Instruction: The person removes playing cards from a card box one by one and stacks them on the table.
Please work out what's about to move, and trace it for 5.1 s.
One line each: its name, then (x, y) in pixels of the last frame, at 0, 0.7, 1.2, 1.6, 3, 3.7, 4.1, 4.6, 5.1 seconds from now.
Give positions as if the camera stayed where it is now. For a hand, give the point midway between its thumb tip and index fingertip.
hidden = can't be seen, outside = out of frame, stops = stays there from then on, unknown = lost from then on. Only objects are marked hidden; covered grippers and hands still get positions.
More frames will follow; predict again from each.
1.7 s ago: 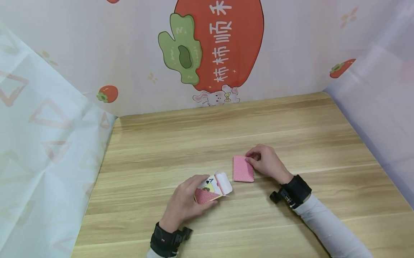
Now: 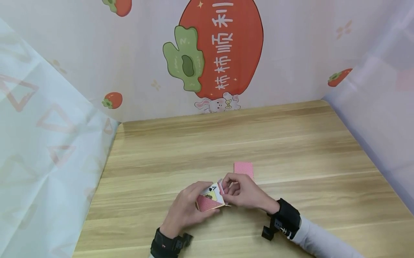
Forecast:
red-backed playing card: hidden (223, 193) (225, 191) (227, 187) (240, 160) (243, 161) (244, 165) (243, 171) (243, 173)
right hand: (220, 196) (222, 198) (224, 195) (228, 185) (247, 157) (249, 155) (246, 157) (242, 162) (241, 163)

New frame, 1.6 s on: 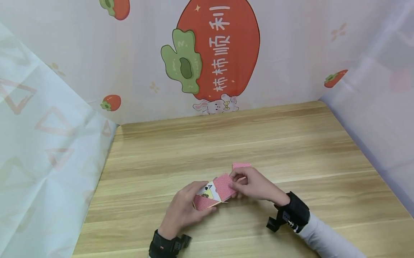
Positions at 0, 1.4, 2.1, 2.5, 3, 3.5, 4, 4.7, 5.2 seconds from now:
red-backed playing card: (224, 187) (238, 160) (240, 161) (240, 165) (240, 171) (240, 172) (241, 174) (241, 175) (239, 171)
right hand: (226, 186) (245, 158) (247, 156) (244, 158) (240, 163) (240, 164) (239, 165) (239, 164) (229, 180)

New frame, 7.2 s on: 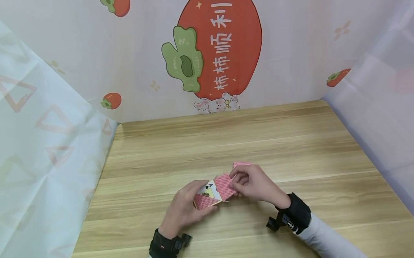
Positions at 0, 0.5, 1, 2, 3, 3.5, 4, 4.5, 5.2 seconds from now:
red-backed playing card: (225, 186) (230, 180) (238, 170) (243, 172) (243, 173) (241, 168) stops
right hand: (227, 186) (235, 171) (242, 162) (241, 162) (241, 163) (229, 173) (219, 192) stops

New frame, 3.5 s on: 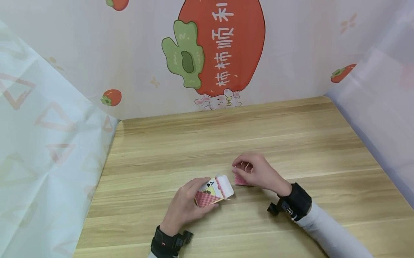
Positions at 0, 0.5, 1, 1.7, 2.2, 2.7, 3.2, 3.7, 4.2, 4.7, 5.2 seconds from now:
red-backed playing card: hidden hidden hidden (223, 190) (226, 189) (229, 186) (236, 172) (244, 158) (243, 158) (245, 168) (245, 172)
right hand: (231, 171) (221, 190) (220, 193) (222, 192) (225, 189) (232, 182) (243, 164) (251, 152) (249, 152) (245, 159) (244, 161)

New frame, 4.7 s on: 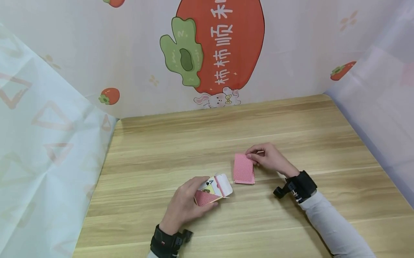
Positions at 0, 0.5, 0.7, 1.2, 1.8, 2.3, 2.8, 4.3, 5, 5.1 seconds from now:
red-backed playing card: hidden hidden hidden hidden hidden hidden hidden (222, 188) (225, 182) (226, 181)
right hand: (244, 157) (244, 159) (243, 159) (243, 160) (242, 158) (232, 169) (222, 188) (223, 191) (229, 179) (230, 178)

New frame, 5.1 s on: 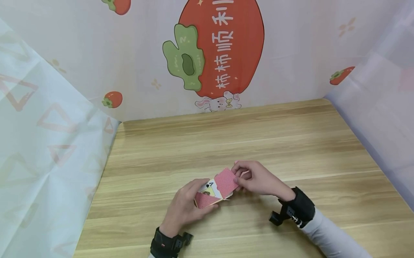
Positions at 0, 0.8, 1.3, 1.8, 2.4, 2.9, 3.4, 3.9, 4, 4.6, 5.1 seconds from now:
red-backed playing card: (226, 182) (236, 171) (241, 167) (243, 172) (244, 174) (244, 174) (244, 169) stops
right hand: (230, 180) (241, 161) (244, 158) (244, 161) (245, 163) (244, 164) (241, 161) (223, 185) (221, 192) stops

